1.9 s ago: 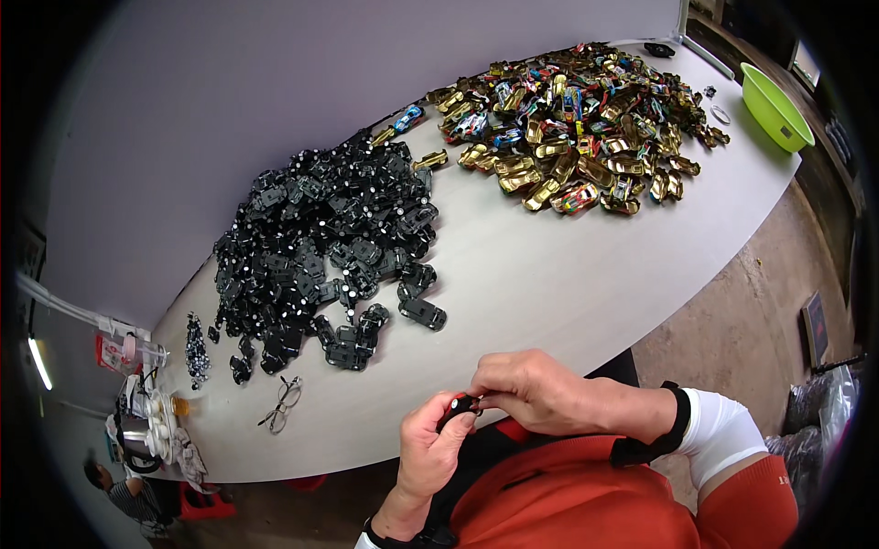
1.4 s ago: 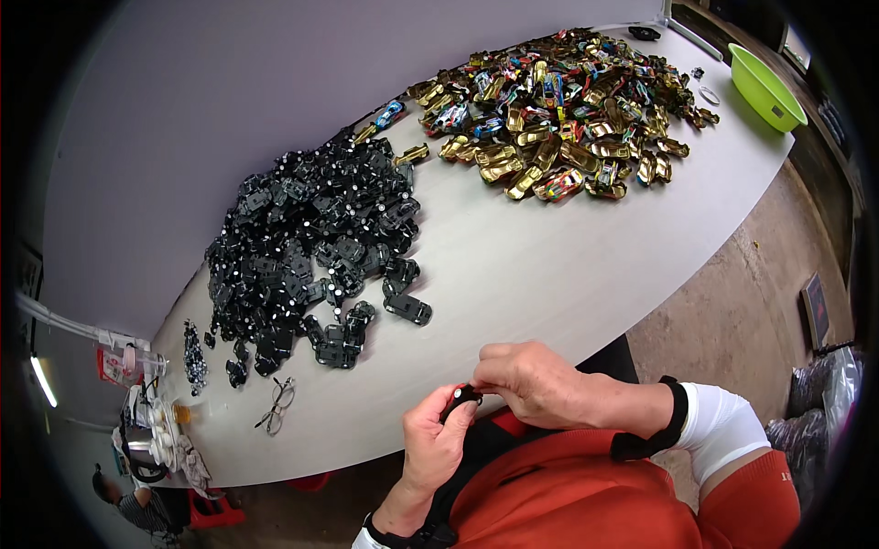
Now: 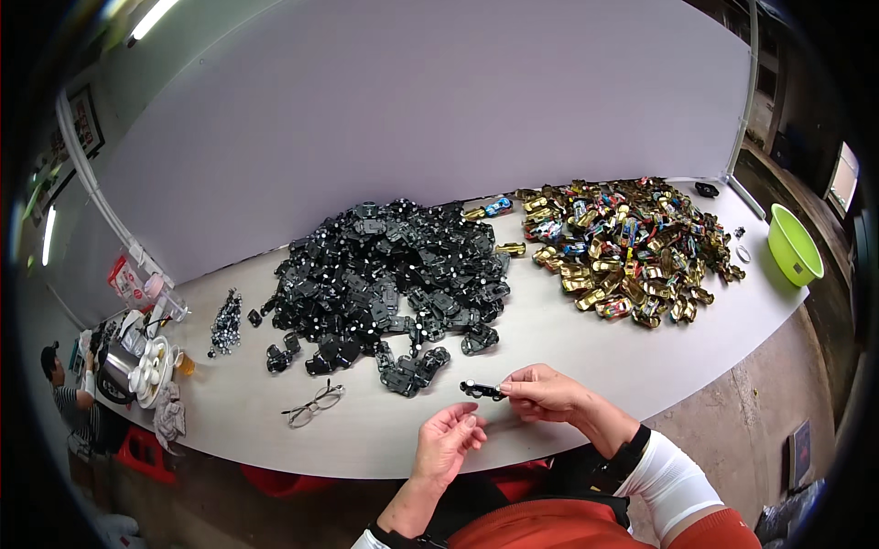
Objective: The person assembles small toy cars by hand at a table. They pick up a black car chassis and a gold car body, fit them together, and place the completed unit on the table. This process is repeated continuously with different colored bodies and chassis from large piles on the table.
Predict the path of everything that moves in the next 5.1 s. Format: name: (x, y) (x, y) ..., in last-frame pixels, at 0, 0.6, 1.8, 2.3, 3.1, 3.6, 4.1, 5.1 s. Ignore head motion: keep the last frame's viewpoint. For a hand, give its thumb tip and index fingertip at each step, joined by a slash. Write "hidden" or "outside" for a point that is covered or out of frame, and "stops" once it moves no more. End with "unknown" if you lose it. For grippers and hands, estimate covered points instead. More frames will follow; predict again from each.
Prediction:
black car chassis: (482, 391) (470, 400) (487, 404) (493, 406) (497, 421) (491, 425) stops
red, green and gold car body: (614, 307) (614, 307) (522, 388) (525, 393) (504, 415) (513, 422) (490, 412) (511, 421)
small black screwdriver: hidden hidden (549, 392) (556, 397) hidden hidden (544, 413) hidden
left hand: (474, 421)/(477, 406) (465, 403)/(467, 386) (483, 413)/(482, 385) (493, 419)/(487, 387) (509, 439)/(503, 404) (515, 446)/(521, 410) (480, 418)/(483, 397) (486, 431)/(491, 420)
right hand: (502, 386)/(508, 399) (566, 371)/(565, 367) (527, 402)/(524, 382) (523, 412)/(526, 387) (516, 437)/(507, 409) (524, 451)/(533, 422) (520, 426)/(515, 412) (538, 427)/(532, 437)

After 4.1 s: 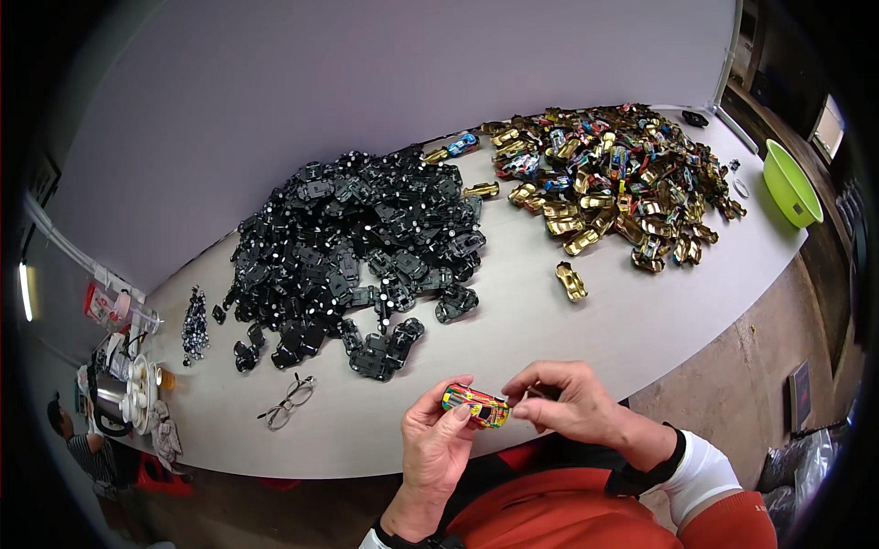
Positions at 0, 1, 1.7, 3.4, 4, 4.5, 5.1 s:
black car chassis: (474, 416) (480, 414) (495, 417) (490, 435) (495, 431) (504, 441) (504, 480)
red, green and gold car body: (475, 404) (501, 408) (499, 407) (495, 427) hidden hidden hidden
small black screwdriver: (541, 391) hidden (527, 412) (521, 418) (516, 420) (554, 412) (600, 398)
left hand: (466, 407)/(466, 378) (475, 416)/(480, 401) (498, 422)/(499, 409) (501, 438)/(500, 432) (503, 435)/(508, 435) (513, 439)/(518, 441) (507, 470)/(515, 474)
right hand: (514, 410)/(507, 393) (535, 405)/(530, 415) (530, 416)/(526, 416) (522, 426)/(507, 423) (520, 423)/(512, 419) (523, 428)/(521, 426) (587, 399)/(576, 404)

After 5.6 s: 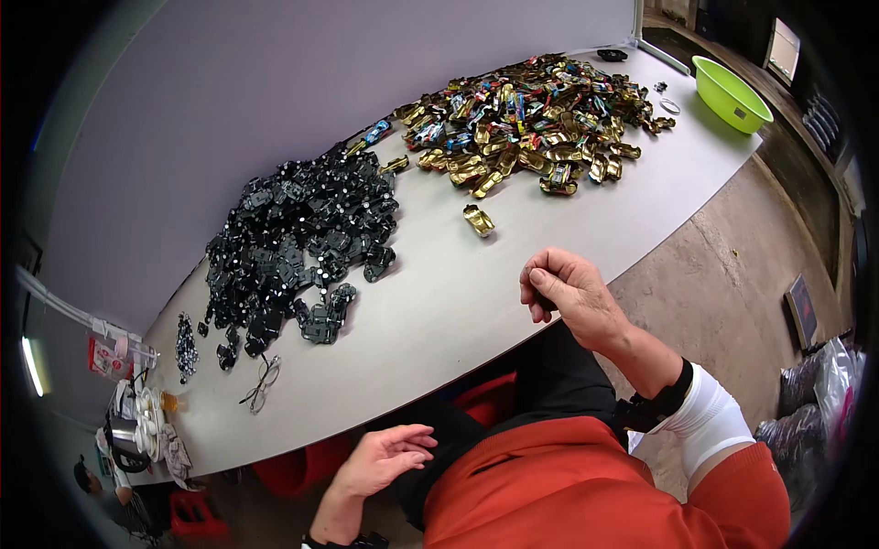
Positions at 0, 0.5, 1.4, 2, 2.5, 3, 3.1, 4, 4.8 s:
small black screwdriver: (544, 299) (544, 294) hidden hidden hidden hidden hidden (494, 272) (498, 270)
right hand: (533, 272)/(526, 285) (534, 270)/(529, 277) (509, 275)/(507, 279) (533, 260)/(531, 265) (533, 255)/(531, 261) (529, 256)/(526, 266) (532, 256)/(533, 266) (495, 273)/(496, 271) (499, 271)/(499, 270)

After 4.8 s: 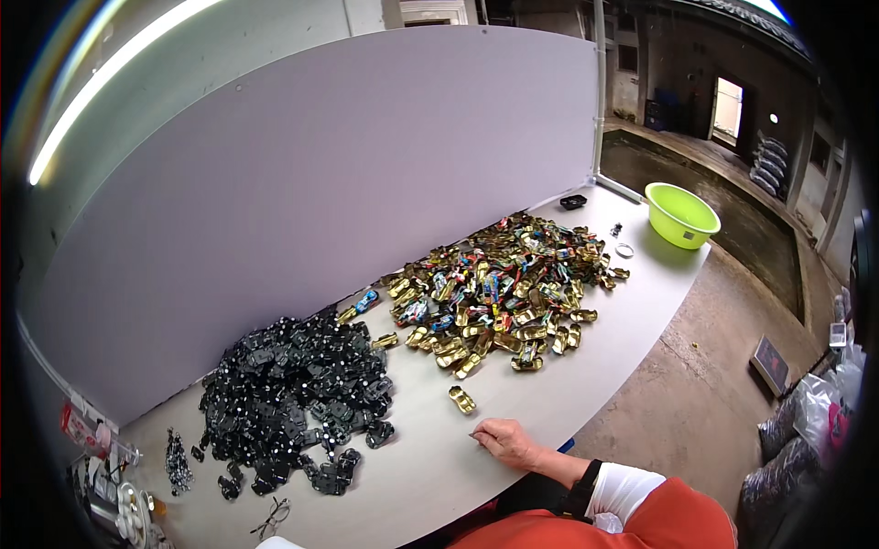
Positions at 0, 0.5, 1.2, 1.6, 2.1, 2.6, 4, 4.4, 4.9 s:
small black screwdriver: (475, 435) (470, 437) (484, 431) (491, 428) (494, 434) (497, 434) (486, 429) stops
clear plastic cup of tea: (158, 508) (158, 508) (158, 508) (158, 508) (158, 507) hidden (196, 466) outside (220, 546)
left hand: outside outside outside (239, 519)/(235, 508) (173, 511)/(164, 526) (161, 501)/(161, 510) (217, 475)/(193, 454) outside/(335, 522) outside
right hand: (476, 435)/(476, 435) (473, 438)/(474, 436) (473, 438)/(475, 435) (492, 430)/(493, 432) (496, 435)/(495, 436) (498, 435)/(498, 436) (490, 430)/(491, 431) (484, 428)/(486, 430) (483, 429)/(486, 429)

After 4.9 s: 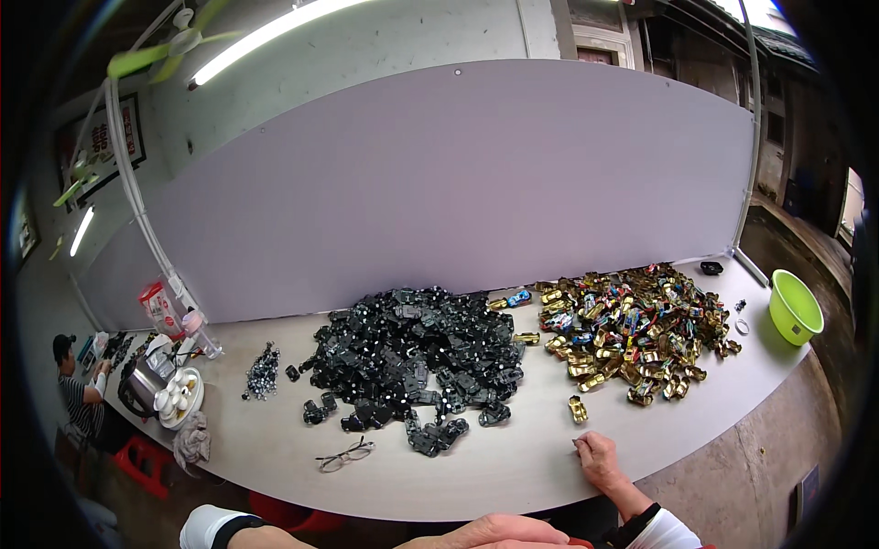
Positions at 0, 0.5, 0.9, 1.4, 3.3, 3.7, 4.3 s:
clear plastic cup of tea: (353, 446) (314, 430) (298, 422) (245, 434) hidden hidden (249, 430)
left hand: outside outside (327, 442)/(308, 409) (254, 430)/(241, 427) unknown
right hand: (577, 443)/(580, 444) (590, 441)/(590, 445) (587, 439)/(587, 444) (584, 445)/(585, 447) (555, 446)/(557, 443) (558, 446)/(566, 442) (568, 424)/(587, 408)

